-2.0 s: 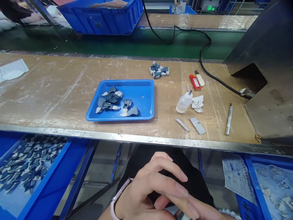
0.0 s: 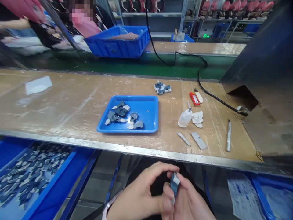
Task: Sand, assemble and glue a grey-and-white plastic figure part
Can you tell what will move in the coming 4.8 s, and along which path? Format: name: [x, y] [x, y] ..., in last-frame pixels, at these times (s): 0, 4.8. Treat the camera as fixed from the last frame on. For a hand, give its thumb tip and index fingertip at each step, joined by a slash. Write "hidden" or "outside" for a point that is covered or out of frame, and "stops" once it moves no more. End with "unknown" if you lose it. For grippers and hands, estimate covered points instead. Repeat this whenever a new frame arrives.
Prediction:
grey-and-white plastic figure part: [174, 185] [179, 101]
left hand: [178, 204]/[180, 171] [189, 115]/[179, 88]

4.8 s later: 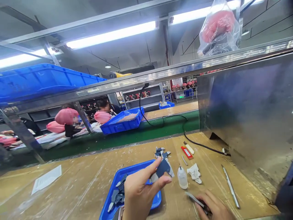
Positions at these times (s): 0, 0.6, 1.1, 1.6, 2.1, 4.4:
grey-and-white plastic figure part: [163, 169] [169, 183] [164, 179] [158, 183] [158, 187] [163, 150]
flat grey sanding pad: hidden [198, 202] [198, 201] [199, 202] [201, 202] [194, 197]
left hand: [169, 177]/[162, 161] [173, 189]/[168, 175] [154, 176]/[162, 177] [150, 183]/[160, 181] [153, 185]/[147, 182] [169, 160]/[165, 143]

